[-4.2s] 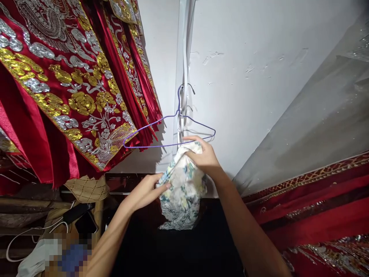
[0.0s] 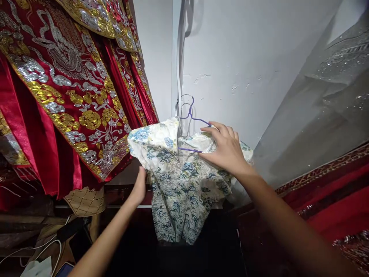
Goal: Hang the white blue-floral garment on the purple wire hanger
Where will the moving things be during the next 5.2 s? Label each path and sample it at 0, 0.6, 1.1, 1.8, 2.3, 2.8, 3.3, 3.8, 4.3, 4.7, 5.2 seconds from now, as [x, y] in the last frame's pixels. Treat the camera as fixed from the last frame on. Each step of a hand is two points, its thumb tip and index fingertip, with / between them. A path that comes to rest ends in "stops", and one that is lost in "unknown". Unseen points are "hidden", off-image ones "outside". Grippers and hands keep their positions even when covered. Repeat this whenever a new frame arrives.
white blue-floral garment: [180, 178] [175, 182] [173, 180] [183, 176] [181, 177] [176, 174] [176, 194] [180, 216] [174, 194] [181, 186] [174, 186]
purple wire hanger: [189, 129] [184, 138] [184, 138] [184, 138] [184, 138] [184, 138] [184, 138] [184, 138] [184, 138] [193, 137] [189, 142]
left hand: [144, 165]/[154, 166] [167, 198]/[161, 190] [163, 201]/[147, 193] [186, 208]/[189, 213] [185, 150]/[188, 148] [128, 166]/[129, 167] [147, 182]/[150, 181] [177, 193]/[179, 192] [146, 193]/[144, 199] [144, 161]/[146, 162] [154, 148]/[153, 149]
right hand: [200, 152]/[201, 131] [218, 199]/[210, 213] [186, 199]/[188, 215] [190, 142]/[186, 151] [187, 149]/[183, 159] [184, 186]/[182, 198] [186, 201]/[188, 216] [181, 198]/[180, 194] [194, 161]/[195, 163] [215, 167]/[216, 167] [203, 179]/[206, 181]

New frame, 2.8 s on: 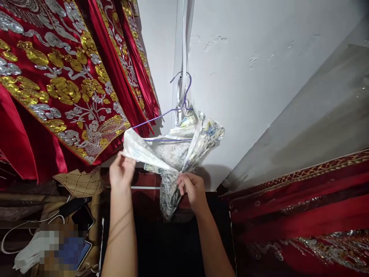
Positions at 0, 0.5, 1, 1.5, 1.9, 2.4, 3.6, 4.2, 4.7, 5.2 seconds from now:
white blue-floral garment: [174, 160] [173, 181] [177, 204] [171, 180] [179, 174] [171, 174] hidden [141, 209] [133, 211] [166, 158]
purple wire hanger: [179, 119] [179, 119] [179, 119] [179, 119] [199, 119] [195, 125] hidden [151, 166] [139, 176] [176, 100]
left hand: [123, 151]/[123, 152] [143, 168]/[145, 167] [174, 181]/[177, 179] [141, 179]/[140, 184] [138, 146]/[141, 147] [150, 132]/[149, 132] [151, 130]/[151, 116] [154, 156]/[142, 187] [146, 153]/[138, 177] [109, 152]/[133, 151]
right hand: [182, 174]/[179, 185] [183, 188]/[185, 202] [178, 186]/[178, 182] [195, 147]/[195, 150] [219, 155]/[220, 155] [204, 167]/[207, 170] unknown

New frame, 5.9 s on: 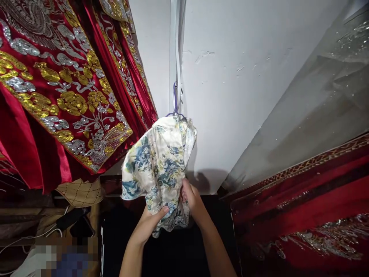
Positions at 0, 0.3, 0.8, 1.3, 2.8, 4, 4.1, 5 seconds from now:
white blue-floral garment: [163, 169] [163, 170] [162, 171] [167, 170] [173, 163] [167, 159] [171, 161] [173, 214]
left hand: [166, 206]/[163, 191] [166, 209]/[162, 192] [170, 211]/[167, 194] [149, 193]/[139, 188] [180, 198]/[179, 205] unknown

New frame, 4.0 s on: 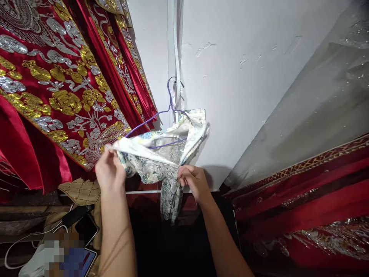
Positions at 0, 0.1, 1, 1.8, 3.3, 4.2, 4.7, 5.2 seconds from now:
white blue-floral garment: [167, 158] [171, 160] [174, 214] [170, 175] [180, 165] [136, 210] [178, 162] [165, 170]
purple wire hanger: [169, 123] [169, 123] [169, 123] [179, 125] [155, 111] [157, 150] [182, 111] [183, 122]
right hand: [181, 169]/[179, 180] [179, 174]/[177, 186] [170, 210]/[163, 197] [197, 154]/[194, 152] [188, 128]/[181, 128] [179, 163]/[179, 133] [200, 139]/[208, 104] [190, 176]/[185, 179]

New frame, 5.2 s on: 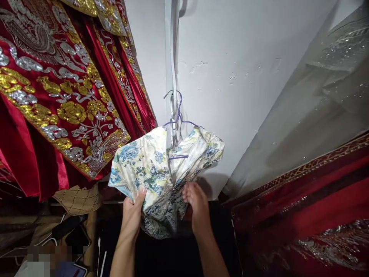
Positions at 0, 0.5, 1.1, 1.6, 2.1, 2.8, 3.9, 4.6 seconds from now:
white blue-floral garment: [161, 177] [160, 177] [185, 164] [177, 170] [180, 171] [170, 163] [182, 198] [182, 183]
left hand: [146, 187]/[144, 184] [138, 193]/[122, 187] [179, 201]/[181, 203] [193, 213]/[194, 218] [181, 151]/[185, 149] unknown
right hand: [186, 183]/[181, 187] [170, 189]/[172, 203] [182, 182]/[179, 193] [193, 130]/[190, 139] [190, 156]/[187, 166] [181, 185]/[180, 197] [185, 169]/[184, 165] [208, 159]/[209, 162]

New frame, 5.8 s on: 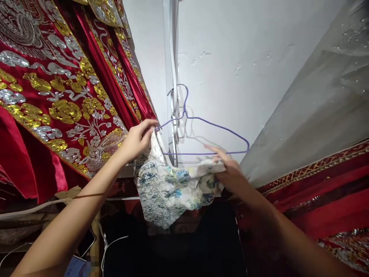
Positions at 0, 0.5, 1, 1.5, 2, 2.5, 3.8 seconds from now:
white blue-floral garment: [173, 186] [187, 171] [183, 172] [196, 170] [172, 234] [135, 230] [173, 171]
purple wire hanger: [190, 132] [181, 124] [181, 124] [194, 113] [145, 180] [144, 166] [167, 113]
left hand: [153, 130]/[159, 125] [147, 126]/[142, 130] [148, 134]/[144, 142] [170, 119]/[169, 108] [146, 106]/[143, 152] [119, 103]/[151, 137] [130, 125]/[130, 131]

